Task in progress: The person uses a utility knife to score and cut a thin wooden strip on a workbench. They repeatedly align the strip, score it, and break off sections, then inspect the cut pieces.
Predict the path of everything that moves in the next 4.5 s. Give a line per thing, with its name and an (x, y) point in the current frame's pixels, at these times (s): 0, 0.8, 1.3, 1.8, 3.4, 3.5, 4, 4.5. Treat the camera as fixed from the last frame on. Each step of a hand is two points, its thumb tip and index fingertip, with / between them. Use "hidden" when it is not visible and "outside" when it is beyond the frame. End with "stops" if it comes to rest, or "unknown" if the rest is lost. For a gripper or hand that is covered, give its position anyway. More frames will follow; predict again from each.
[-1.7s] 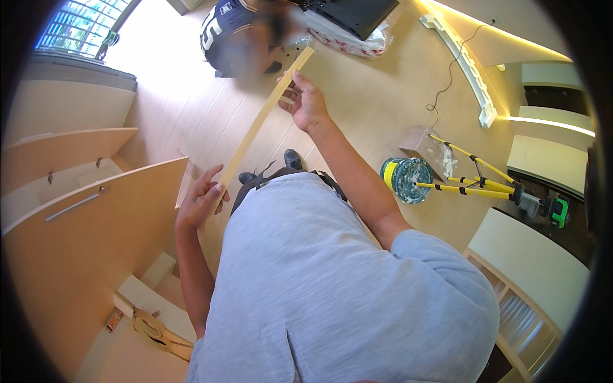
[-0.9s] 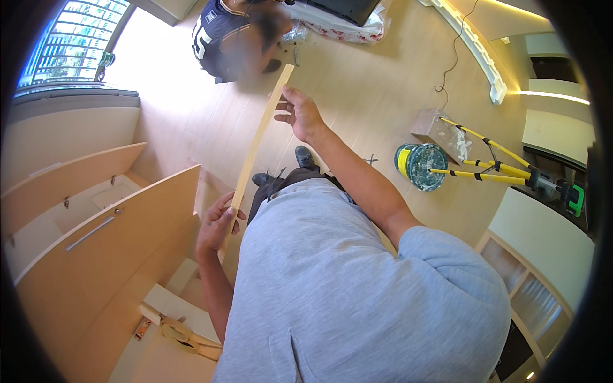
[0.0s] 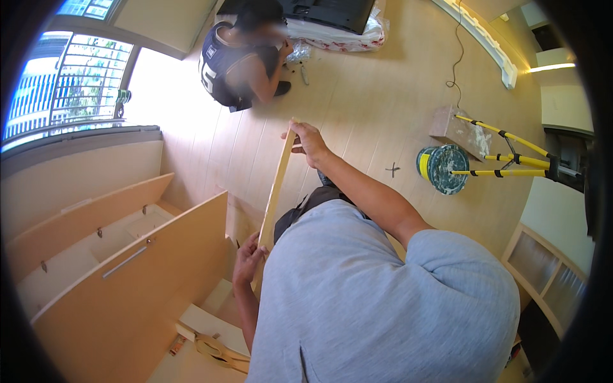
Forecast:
thin wooden strip: (272, 204) (280, 284) (301, 353) (297, 342) outside outside (297, 372) (299, 370)
left hand: (264, 245)/(262, 233) (289, 308)/(268, 315) (320, 363)/(302, 376) (327, 345)/(314, 354) outside outside (321, 378)/(313, 381) (321, 378)/(313, 382)
right hand: (290, 119)/(286, 128) (274, 222)/(260, 216) (261, 310)/(252, 306) (242, 321)/(241, 319) (321, 374)/(316, 375) (320, 374)/(317, 374) (276, 367)/(271, 369) (279, 366)/(268, 364)

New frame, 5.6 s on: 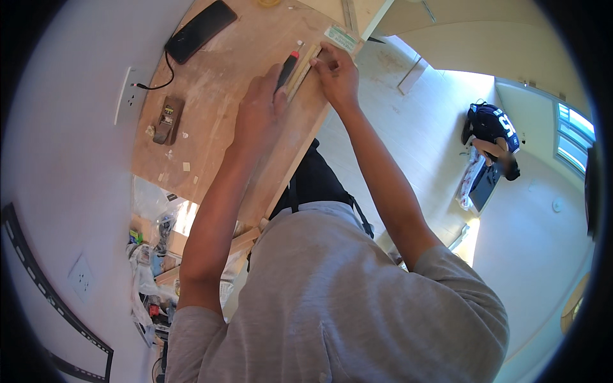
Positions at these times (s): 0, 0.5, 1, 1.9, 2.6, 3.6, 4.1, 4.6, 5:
thin wooden strip: (267, 134) (281, 125) (282, 128) (283, 138) (280, 142) (264, 155) stops
red and black utility knife: (285, 74) (298, 63) (305, 60) (306, 61) (301, 71) (292, 89) (300, 61) (306, 61) (306, 65)
left hand: (281, 89)/(275, 69) (294, 80)/(294, 62) (296, 81)/(298, 62) (296, 86)/(300, 66) (291, 97)/(293, 76) (281, 111)/(284, 91) (298, 84)/(295, 60) (297, 83)/(300, 64) (297, 88)/(296, 76)
right hand: (312, 63)/(322, 48) (314, 62)/(324, 49) (318, 61)/(323, 51) (320, 52)/(324, 54) (314, 62)/(324, 47) (298, 91)/(318, 46) (299, 92)/(322, 49) (304, 91)/(321, 50) (303, 87)/(320, 52)

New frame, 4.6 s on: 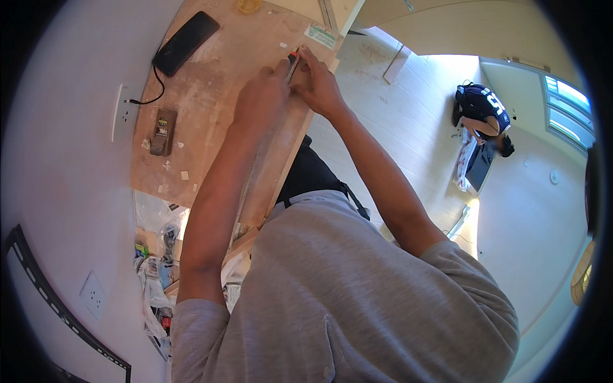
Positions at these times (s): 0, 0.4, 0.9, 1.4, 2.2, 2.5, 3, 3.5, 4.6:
red and black utility knife: (289, 62) (289, 65) (282, 62) (286, 62) (289, 64) (284, 75) (285, 62) (291, 60) (286, 73)
left hand: (284, 84)/(284, 65) (284, 88)/(282, 77) (278, 82)/(276, 63) (281, 77)/(282, 60) (284, 84)/(282, 74) (277, 94)/(278, 79) (280, 81)/(280, 62) (286, 84)/(284, 66) (278, 96)/(278, 83)
right hand: (290, 90)/(303, 49) (290, 87)/(302, 52) (286, 86)/(304, 49) (286, 86)/(302, 49) (288, 85)/(303, 51) (287, 86)/(304, 49) (286, 85)/(303, 50) (287, 85)/(303, 52) (291, 51)/(297, 49)

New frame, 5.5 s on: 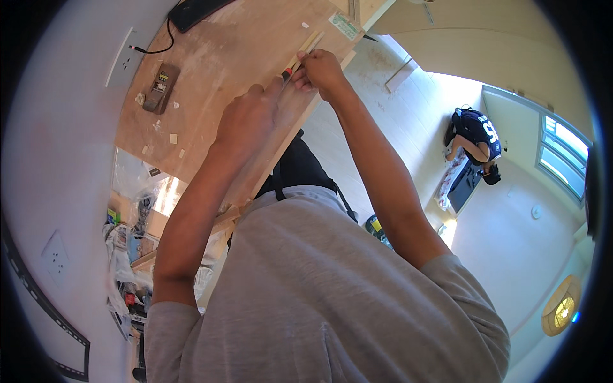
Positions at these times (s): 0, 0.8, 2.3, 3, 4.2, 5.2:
thin wooden strip: (270, 110) (265, 112) (255, 130) (243, 141) (274, 157) (325, 97)
red and black utility knife: (284, 78) (268, 104) (240, 154) (212, 165) (210, 134) (198, 144)
left hand: (271, 105)/(276, 83) (254, 133)/(258, 110) (237, 185)/(238, 157) (210, 193)/(205, 168) (202, 164)/(194, 134) (269, 156)/(271, 135)
right hand: (298, 53)/(297, 65) (284, 73)/(286, 87) (266, 104)/(267, 115) (260, 104)/(264, 115) (312, 122)/(295, 120) (366, 81)/(344, 66)

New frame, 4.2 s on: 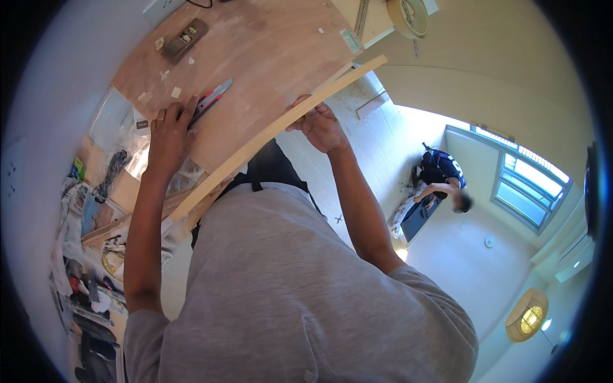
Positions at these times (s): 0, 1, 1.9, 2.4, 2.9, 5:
thin wooden strip: (268, 134) (330, 85) (264, 101) (233, 106) (229, 115) (270, 92)
red and black utility knife: (208, 102) (200, 103) (200, 103) (198, 104) (211, 94) (300, 57)
left hand: (191, 131)/(195, 96) (272, 124)/(275, 109) (213, 147)/(214, 145) (179, 141)/(172, 123) (199, 117)/(191, 97) (286, 73)/(286, 59)
right hand: (311, 107)/(295, 103) (366, 79)/(350, 66) (321, 61)/(330, 48) (282, 61)/(307, 43) (292, 57)/(307, 46) (307, 59)/(306, 60)

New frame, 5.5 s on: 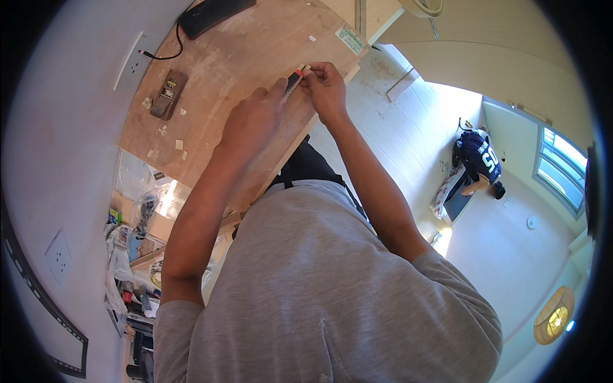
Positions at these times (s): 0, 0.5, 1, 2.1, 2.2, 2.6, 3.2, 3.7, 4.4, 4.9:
thin wooden strip: (278, 110) (280, 108) (284, 99) (284, 94) (274, 109) (280, 98) (273, 108) (280, 97) (278, 95) (283, 91)
red and black utility knife: (290, 83) (288, 87) (286, 91) (295, 74) (292, 77) (284, 92) (270, 105) (281, 84) (264, 110) (275, 94)
left hand: (282, 101)/(280, 82) (277, 113)/(278, 90) (275, 118)/(275, 96) (277, 104)/(283, 75) (274, 107)/(280, 79) (267, 120)/(270, 92) (255, 134)/(255, 107) (271, 110)/(270, 86) (251, 140)/(255, 112) (260, 124)/(262, 98)
right hand: (305, 69)/(307, 68) (303, 70)/(308, 68) (302, 68)/(306, 68) (307, 48)/(313, 49) (307, 49)/(312, 50) (304, 56)/(314, 51) (306, 60)/(314, 51) (304, 57)/(310, 53) (302, 56)/(308, 56) (297, 60)/(318, 44)

